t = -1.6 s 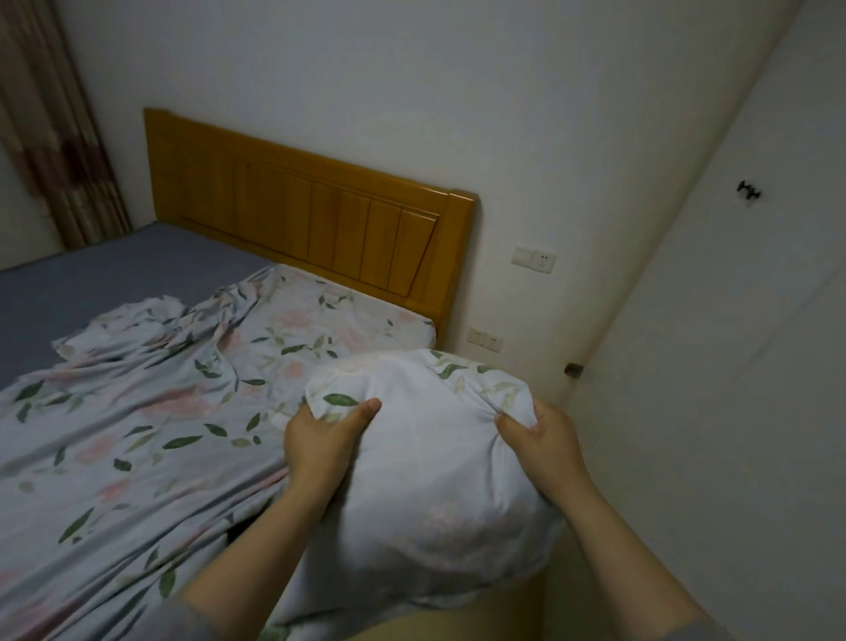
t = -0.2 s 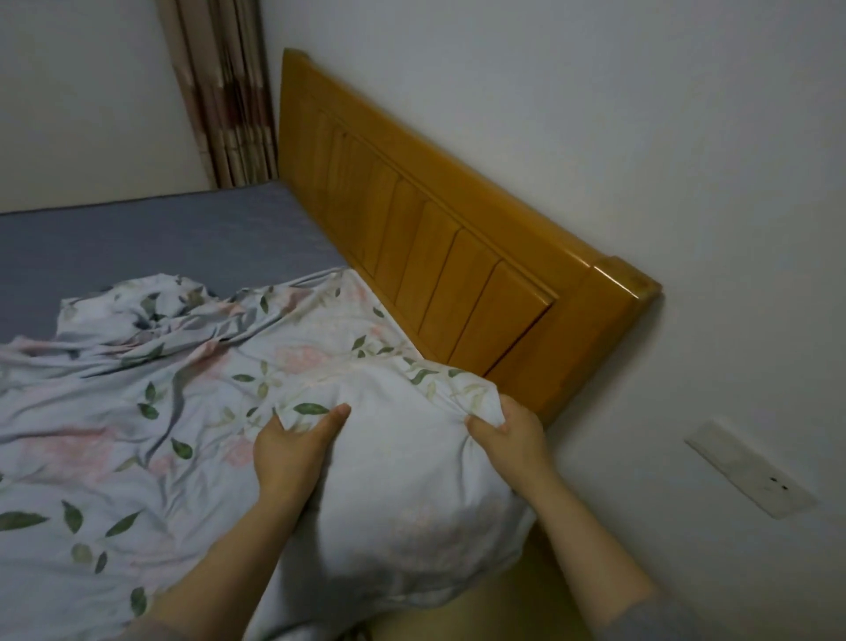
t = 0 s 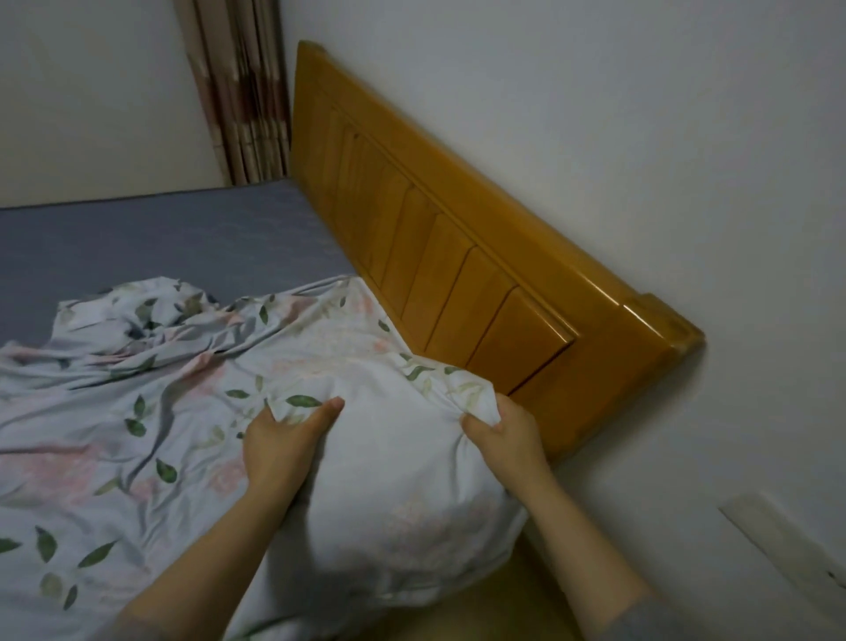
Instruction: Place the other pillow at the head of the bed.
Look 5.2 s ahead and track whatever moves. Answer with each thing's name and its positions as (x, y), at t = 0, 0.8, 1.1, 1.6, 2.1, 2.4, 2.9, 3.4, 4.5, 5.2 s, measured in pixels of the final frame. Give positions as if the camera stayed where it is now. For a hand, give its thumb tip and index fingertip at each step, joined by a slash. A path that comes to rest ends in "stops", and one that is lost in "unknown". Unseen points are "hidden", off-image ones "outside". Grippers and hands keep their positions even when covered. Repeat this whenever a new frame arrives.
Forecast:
floral pillow: (390, 469) (368, 403) (371, 410) stops
floral bed sheet: (119, 449) (119, 449) (119, 449) (119, 449) (119, 449) (119, 449) (119, 449) (119, 449) (119, 449) (82, 515)
left hand: (339, 393)/(306, 396) (382, 419)/(347, 422) (392, 440)/(367, 437) (396, 436)/(383, 437) (322, 514)/(309, 516) outside outside outside outside outside
right hand: (462, 414)/(467, 405) (448, 417)/(454, 405) (429, 434)/(437, 417) (433, 415)/(437, 401) (370, 445)/(367, 424) outside/(236, 592) outside outside outside outside

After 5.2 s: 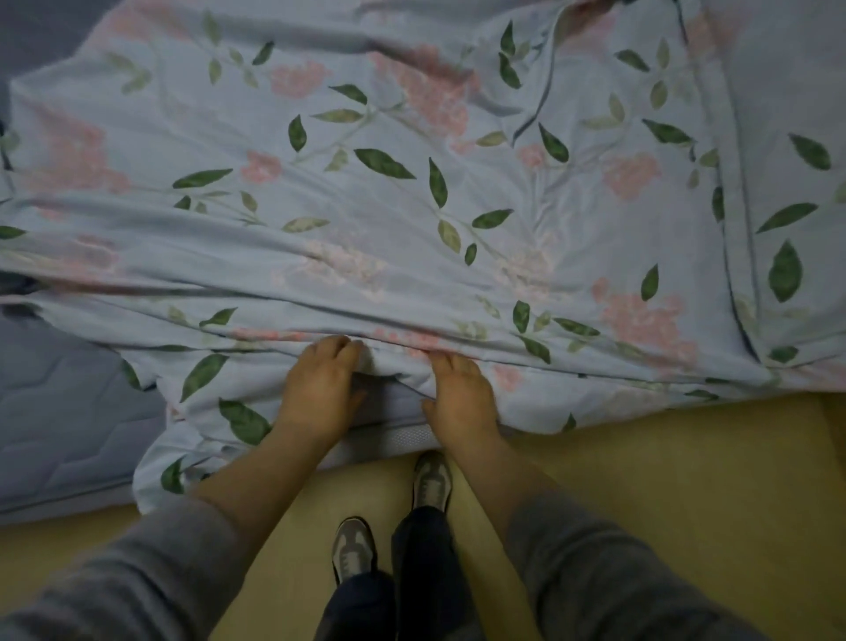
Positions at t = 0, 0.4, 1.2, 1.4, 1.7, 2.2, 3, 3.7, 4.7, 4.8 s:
floral bed sheet: (383, 192) (394, 198) (426, 226) (422, 227) (420, 220) (418, 199) (418, 199) (418, 199) (395, 202) (397, 198)
left hand: (354, 400)/(352, 355) (335, 417)/(351, 401) (368, 574)/(369, 569) (360, 580)/(360, 573) (377, 623)/(381, 577) outside outside outside outside/(16, 344) (1, 346)/(40, 330)
right hand: (430, 387)/(436, 348) (468, 429)/(463, 430) (507, 614)/(497, 629) (497, 611)/(485, 609) (513, 625)/(508, 583) outside outside outside (109, 357)/(159, 333) (144, 332)/(215, 311)

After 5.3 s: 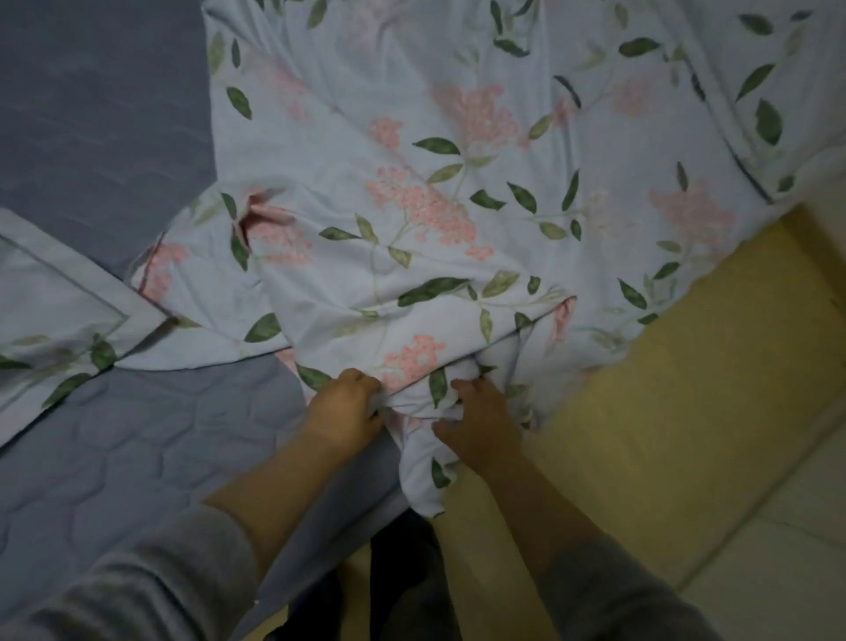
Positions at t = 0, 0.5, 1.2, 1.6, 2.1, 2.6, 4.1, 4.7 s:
floral bed sheet: (476, 172) (469, 179) (443, 200) (423, 307) (126, 482) outside hidden hidden
left hand: (384, 410)/(378, 383) (368, 457)/(360, 424) outside/(101, 616) outside unknown
right hand: (434, 421)/(456, 382) (445, 419)/(449, 433) outside unknown

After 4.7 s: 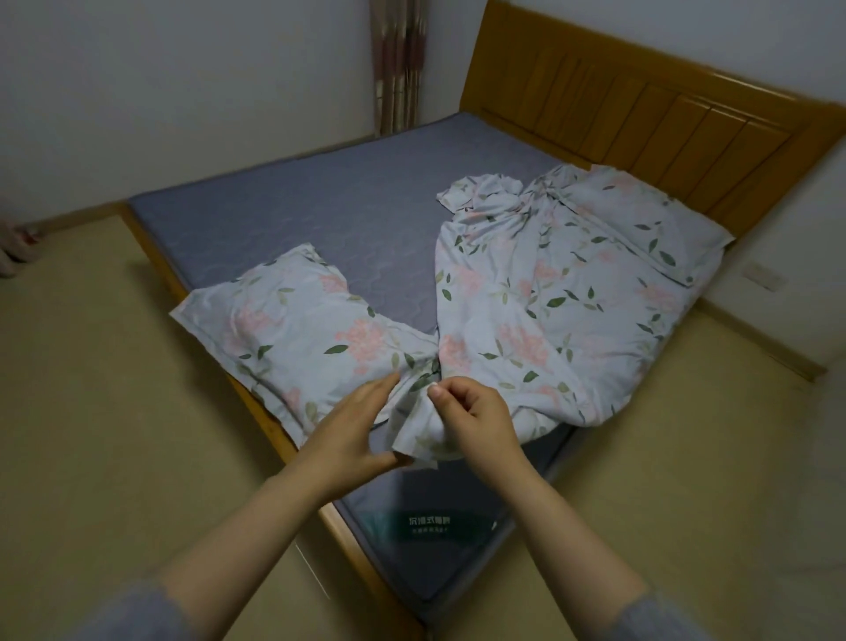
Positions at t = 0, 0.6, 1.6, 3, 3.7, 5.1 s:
floral bed sheet: (549, 311) (548, 319) (540, 326) (608, 505) (532, 349) (532, 349)
left hand: (421, 453)/(405, 372) (393, 398)/(390, 430) (327, 417)/(316, 455) outside outside (278, 345)/(289, 343)
right hand: (433, 388)/(438, 413) (430, 444)/(460, 402) (460, 458)/(459, 423) outside outside (365, 377)/(374, 375)

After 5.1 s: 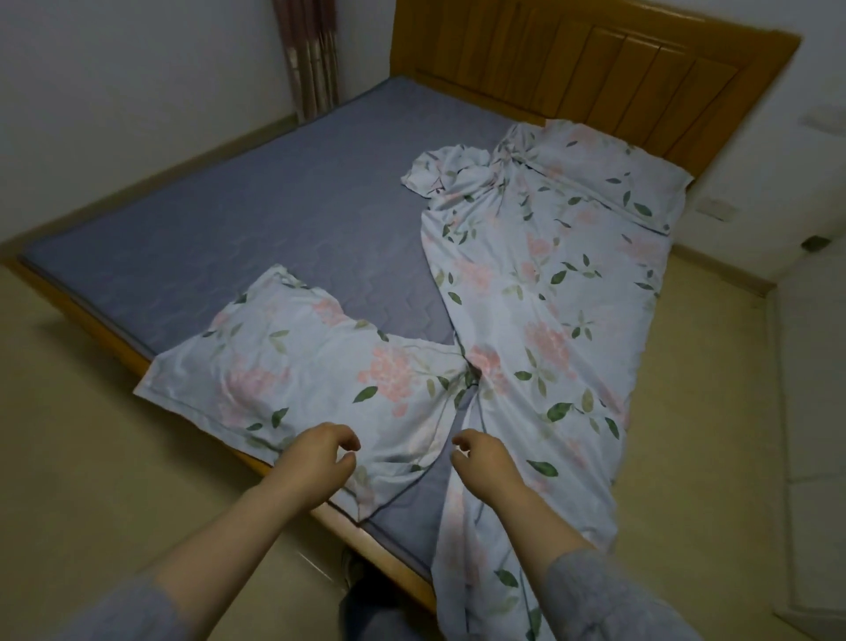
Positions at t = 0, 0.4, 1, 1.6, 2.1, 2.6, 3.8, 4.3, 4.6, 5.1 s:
floral pillow: (317, 383) (317, 383) (296, 373) (260, 351) (9, 288) outside outside outside outside (4, 103)
left hand: (353, 447)/(359, 437) (297, 391)/(297, 387) (296, 378)/(282, 409) (192, 342)/(186, 361) outside outside outside outside outside/(4, 67) (31, 59)/(51, 68)
right hand: (455, 448)/(456, 437) (383, 385)/(395, 377) (346, 378)/(370, 370) (267, 289)/(276, 286) outside/(4, 186) outside outside outside outside outside/(18, 76)

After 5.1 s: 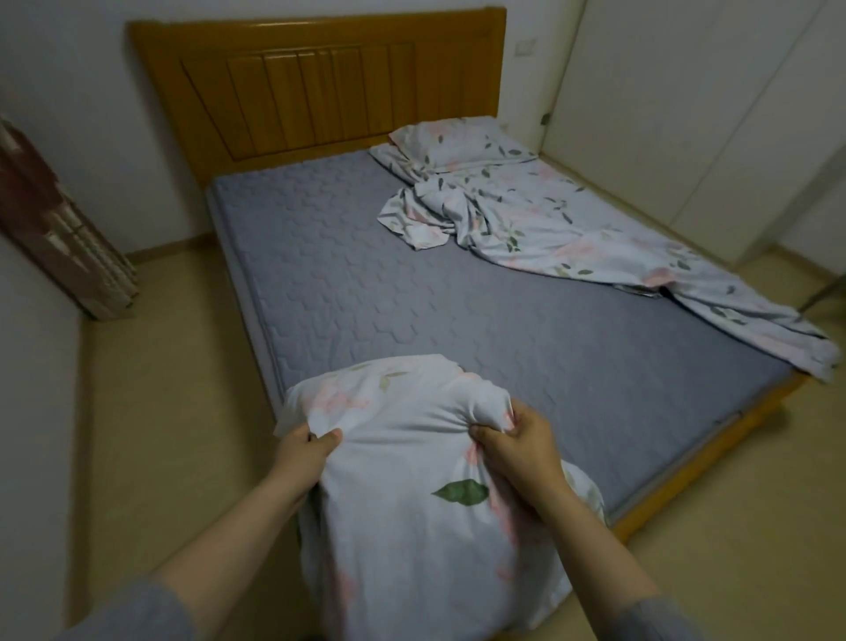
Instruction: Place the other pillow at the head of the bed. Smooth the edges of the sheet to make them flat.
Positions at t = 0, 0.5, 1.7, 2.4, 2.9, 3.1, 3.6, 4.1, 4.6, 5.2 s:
floral bed sheet: (568, 231) (568, 231) (568, 231) (568, 231) (568, 231) (568, 231) (568, 231) (568, 231) (568, 231) (415, 146)
floral pillow: (423, 496) (358, 363) (431, 395) stops
left hand: (338, 430)/(332, 421) (316, 319)/(314, 320) (202, 351)/(203, 347) (159, 218)/(158, 214) (195, 164)/(191, 157) (199, 146)/(197, 145) (225, 128)/(226, 128) (291, 146)/(293, 149) (317, 182)/(320, 184) (315, 183)/(317, 180)
right hand: (472, 427)/(483, 417) (422, 339)/(439, 340) (273, 343)/(301, 327) (219, 209)/(239, 204) (248, 158)/(263, 159) (248, 148)/(260, 150) (266, 146)/(277, 152) (334, 182)/(347, 186) (365, 211)/(376, 214) (352, 198)/(353, 198)

